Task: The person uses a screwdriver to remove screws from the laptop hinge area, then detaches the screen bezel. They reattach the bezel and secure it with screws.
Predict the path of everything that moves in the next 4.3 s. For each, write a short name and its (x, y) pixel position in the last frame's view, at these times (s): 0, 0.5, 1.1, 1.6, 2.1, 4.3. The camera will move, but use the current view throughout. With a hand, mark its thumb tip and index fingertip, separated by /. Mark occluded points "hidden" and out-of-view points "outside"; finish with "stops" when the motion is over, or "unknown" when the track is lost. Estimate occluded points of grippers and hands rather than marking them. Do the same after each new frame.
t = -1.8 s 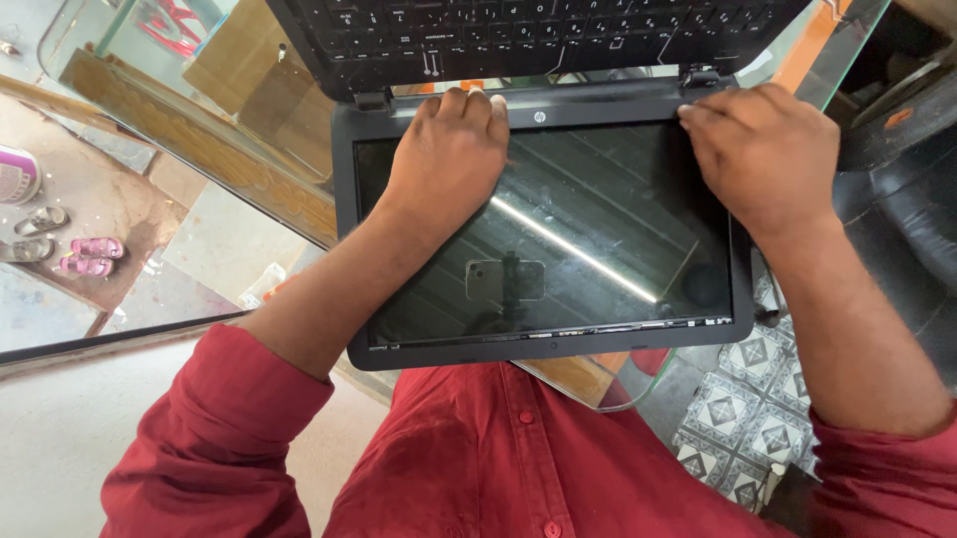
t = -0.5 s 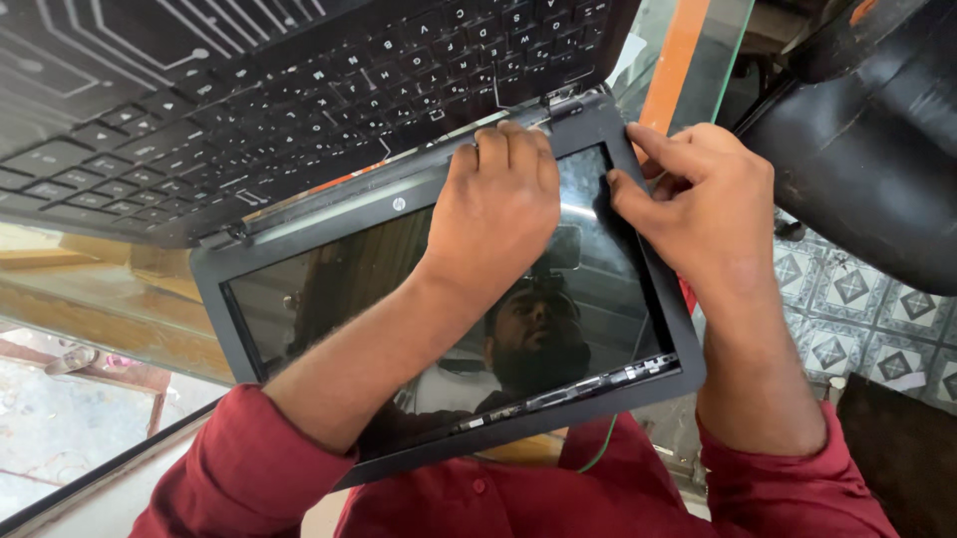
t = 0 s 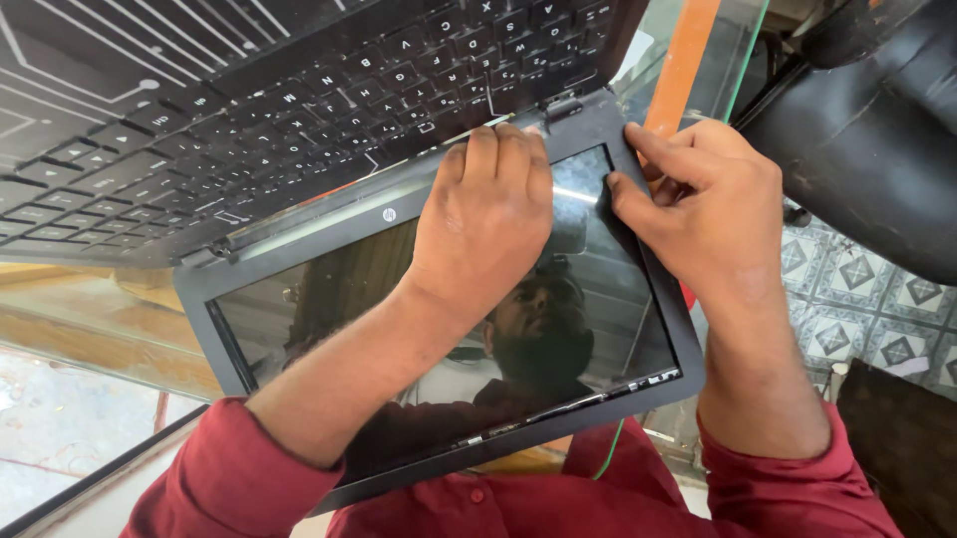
black HP laptop: (386, 232) (390, 235) (390, 235) (393, 235) (386, 240) (433, 258)
black plastic screen bezel: (389, 215) (391, 214) (392, 215) (392, 213) (394, 219) (410, 216)
left hand: (527, 184)/(525, 130) (532, 188)/(536, 125) (531, 178)/(540, 128) (537, 175)/(540, 130) (537, 184)/(545, 144) (242, 352)/(214, 338)
right hand: (619, 179)/(630, 129) (628, 178)/(643, 142) (620, 164)/(643, 121) (620, 111)/(626, 103) (629, 133)/(628, 102) (610, 129)/(622, 107)

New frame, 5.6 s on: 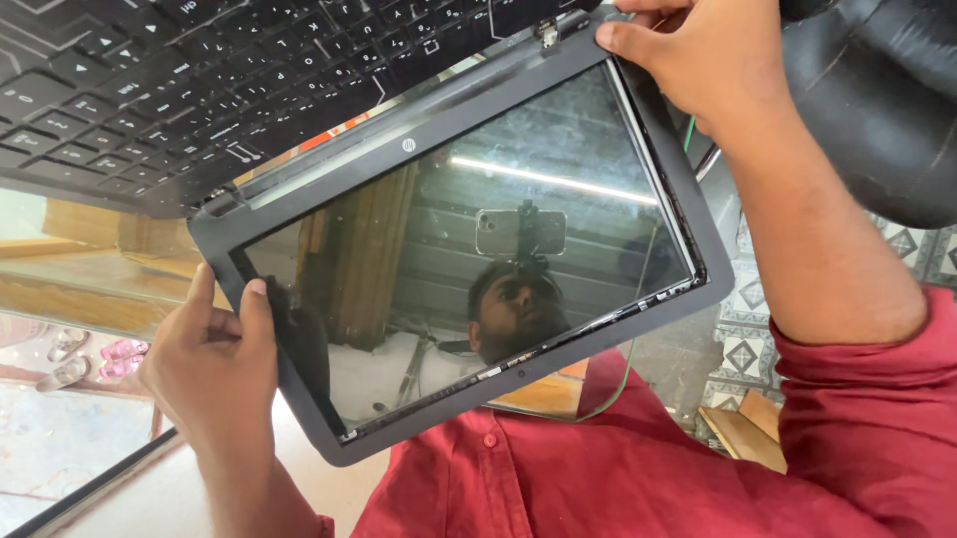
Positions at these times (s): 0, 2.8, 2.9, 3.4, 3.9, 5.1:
black HP laptop: (419, 179) (409, 206) (405, 221) (419, 206) (396, 233) (442, 235)
black plastic screen bezel: (408, 145) (378, 163) (372, 168) (381, 156) (365, 172) (499, 377)
left hand: (256, 291)/(207, 271) (254, 253)/(232, 240) (282, 236)/(264, 213) (310, 189)/(299, 190) (236, 318)/(223, 312) (266, 409)/(257, 409)
right hand: (599, 34)/(620, 0) (519, 177)/(509, 140) (461, 193)/(436, 160) (401, 144)/(395, 146) (390, 135)/(381, 133) (702, 229)/(681, 196)

